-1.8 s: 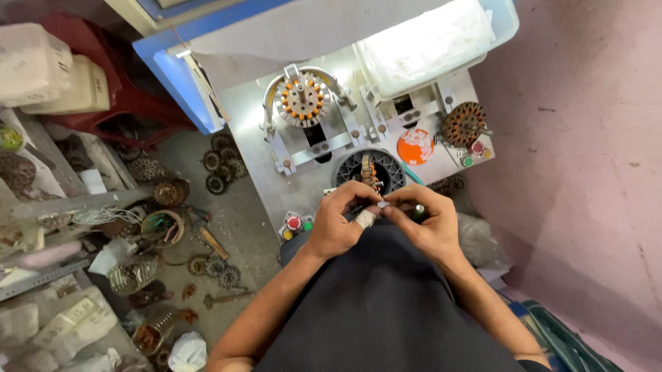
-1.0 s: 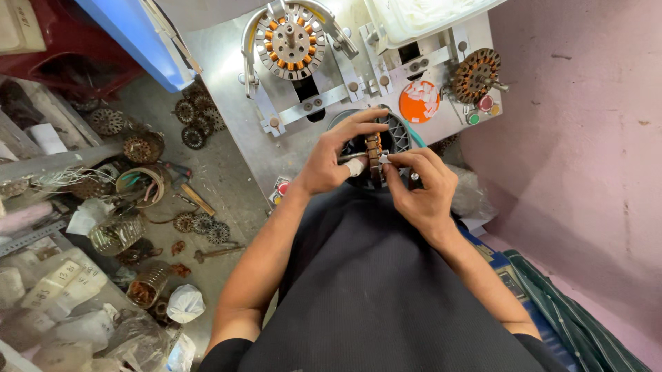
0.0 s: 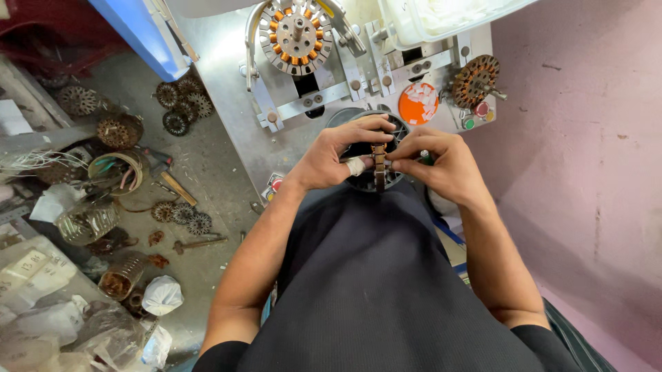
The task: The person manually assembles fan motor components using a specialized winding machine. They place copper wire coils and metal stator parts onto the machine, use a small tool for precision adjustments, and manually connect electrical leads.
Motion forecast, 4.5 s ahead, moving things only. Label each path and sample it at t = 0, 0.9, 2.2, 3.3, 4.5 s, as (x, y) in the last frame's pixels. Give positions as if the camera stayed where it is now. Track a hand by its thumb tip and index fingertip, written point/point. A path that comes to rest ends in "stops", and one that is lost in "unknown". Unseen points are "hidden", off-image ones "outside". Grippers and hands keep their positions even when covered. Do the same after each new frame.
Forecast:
copper-wound stator with long shaft: (380, 165) (378, 159) (385, 154) (384, 150) (381, 159)
green-handled screwdriver: (424, 156) (421, 144) (420, 155) hidden (449, 168)
left hand: (368, 165)/(387, 141) (381, 201)/(386, 121) (373, 160)/(394, 130) (367, 146)/(388, 124) (399, 164)/(403, 156)
right hand: (395, 167)/(393, 156) (408, 154)/(415, 126) (407, 157)/(424, 147) (432, 108)/(431, 103) (415, 168)/(416, 159)

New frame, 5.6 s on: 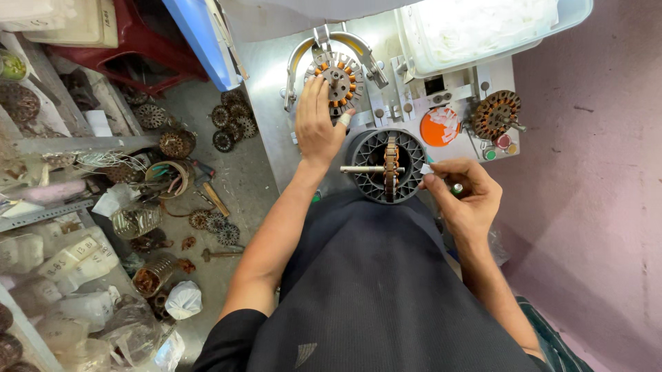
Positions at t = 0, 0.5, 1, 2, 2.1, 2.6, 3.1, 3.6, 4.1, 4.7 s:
shiny stator with orange coils: (334, 83) (332, 77) (330, 72) (333, 65) stops
green-handled screwdriver: (456, 189) (451, 189) (453, 193) (419, 200) (416, 201) (412, 195) (430, 177) (427, 168) (445, 169) (431, 192)
small white insulation piece: (426, 168) (423, 171) (426, 174) (403, 176) (403, 176) (400, 175) hidden hidden hidden hidden
left hand: (352, 112)/(325, 79) (355, 104)/(325, 75) (354, 97)/(323, 69) (383, 178)/(405, 154) (384, 180)/(404, 155) (384, 173)/(402, 155) (380, 175)/(399, 154) (377, 182)/(396, 158) (393, 209)/(399, 135) (387, 174)/(408, 140)
right hand: (429, 175)/(436, 166) (426, 176)/(432, 168) (428, 180)/(435, 172) (406, 180)/(411, 174) (404, 180)/(411, 175) (401, 179)/(404, 174) (404, 182)/(404, 170) (402, 181)/(407, 174) (441, 167)/(457, 150) (419, 188)/(448, 198)

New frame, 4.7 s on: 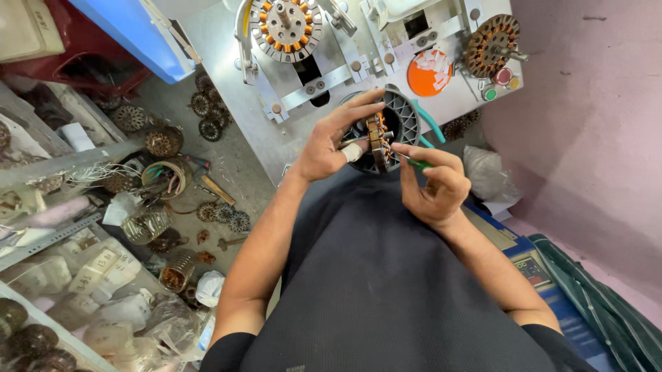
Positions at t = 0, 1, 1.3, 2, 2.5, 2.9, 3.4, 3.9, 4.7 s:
copper-wound stator with long shaft: (378, 142) (386, 137) (385, 137) (387, 125) (387, 125) (387, 125) (387, 125) (387, 125) (387, 140)
green-handled screwdriver: (414, 161) (421, 103) (429, 127) hidden hidden hidden (474, 106) (452, 186) (429, 163)
small white insulation piece: hidden hidden hidden hidden hidden hidden (428, 103) (410, 173) (399, 144)
left hand: (366, 147)/(380, 106) (371, 138)/(386, 114) (368, 142)/(374, 113) (313, 298)/(318, 265) (311, 306)/(316, 272) (312, 322)/(314, 292) (406, 158)/(402, 132) (402, 180)/(402, 175) (374, 155)/(390, 111)
right hand: (402, 159)/(432, 166) (408, 123)/(425, 108) (413, 132)/(434, 124) (435, 64)/(445, 46) (436, 66)/(441, 61) (437, 72)/(441, 63) (440, 105)/(443, 97) (418, 173)/(422, 166) (404, 150)/(407, 142)

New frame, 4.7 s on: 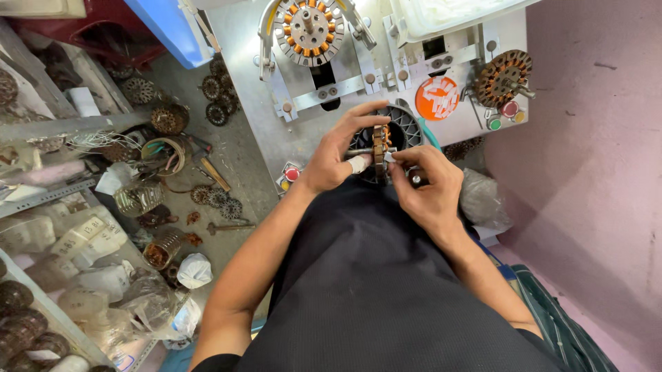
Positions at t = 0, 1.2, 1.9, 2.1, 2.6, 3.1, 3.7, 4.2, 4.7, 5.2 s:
green-handled screwdriver: (416, 179) (400, 177) (413, 140) (414, 143) (444, 135) (417, 172) (412, 150) (418, 136) (499, 119) (479, 142)
left hand: (364, 163)/(385, 123) (367, 155)/(382, 136) (363, 158)/(377, 132) (360, 162)/(377, 134) (378, 190)/(379, 115) (372, 169)/(383, 123) (370, 160)/(386, 130) (372, 157)/(385, 132) (367, 153)/(383, 127) (367, 151)/(383, 129)
right hand: (394, 163)/(398, 155) (385, 164)/(386, 155) (387, 157)/(389, 148) (389, 159)/(393, 150) (447, 132)/(466, 119) (400, 169)/(432, 162) (401, 154)/(417, 138) (402, 147)/(421, 123) (478, 109)/(493, 97) (429, 97)/(432, 90)

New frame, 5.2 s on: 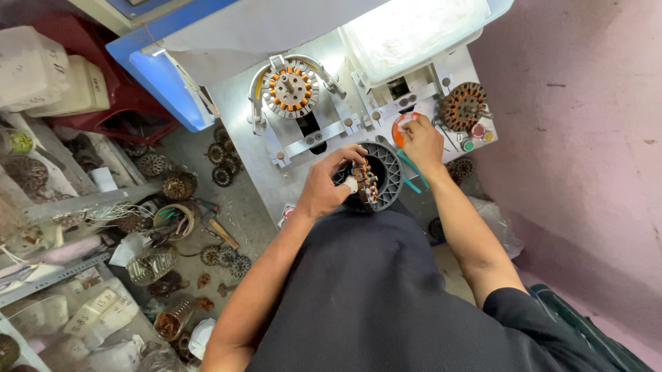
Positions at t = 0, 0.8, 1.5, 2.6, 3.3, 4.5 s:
copper-wound stator with long shaft: (365, 184) (359, 180) (353, 176) (362, 191) (362, 191) (368, 193)
green-handled screwdriver: (438, 161) (411, 198) (396, 213) (389, 207) (377, 205) hidden
small white insulation piece: hidden (373, 181) (368, 206) (366, 184) (361, 185) hidden
left hand: (350, 182)/(360, 162) (367, 185)/(363, 177) (359, 208)/(361, 203) (353, 192)/(361, 173) (347, 192)/(357, 174) (349, 197)/(356, 172)
right hand: (403, 135)/(405, 129) (380, 182)/(379, 174) (375, 201)/(375, 197) (367, 195)/(367, 187) (361, 197)/(363, 194) (372, 198)/(378, 186)

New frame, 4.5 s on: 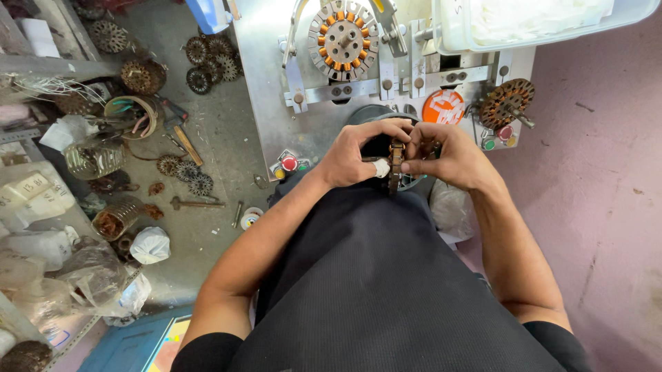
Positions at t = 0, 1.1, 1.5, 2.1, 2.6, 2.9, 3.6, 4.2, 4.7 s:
shiny stator with orange coils: (342, 41) (342, 41) (342, 41) (342, 41) (342, 41) (342, 41) (342, 41) (342, 41) (343, 61)
green-handled screwdriver: hidden (443, 189) (432, 190) (440, 174) (454, 139) (441, 153) (439, 114) hidden hidden
left hand: (384, 166)/(403, 141) (386, 164)/(412, 127) (392, 166)/(410, 139) (387, 162)/(412, 141) (387, 161)/(410, 141) (385, 161)/(408, 139) (288, 13)/outside outside (320, 18)/outside
right hand: (404, 172)/(416, 162) (422, 180)/(459, 191) (417, 178)/(441, 197) (423, 169)/(461, 169) (427, 148)/(463, 119) (421, 154)/(443, 132) (435, 126)/(443, 98) (447, 111)/(450, 97) (402, 74)/(392, 54)

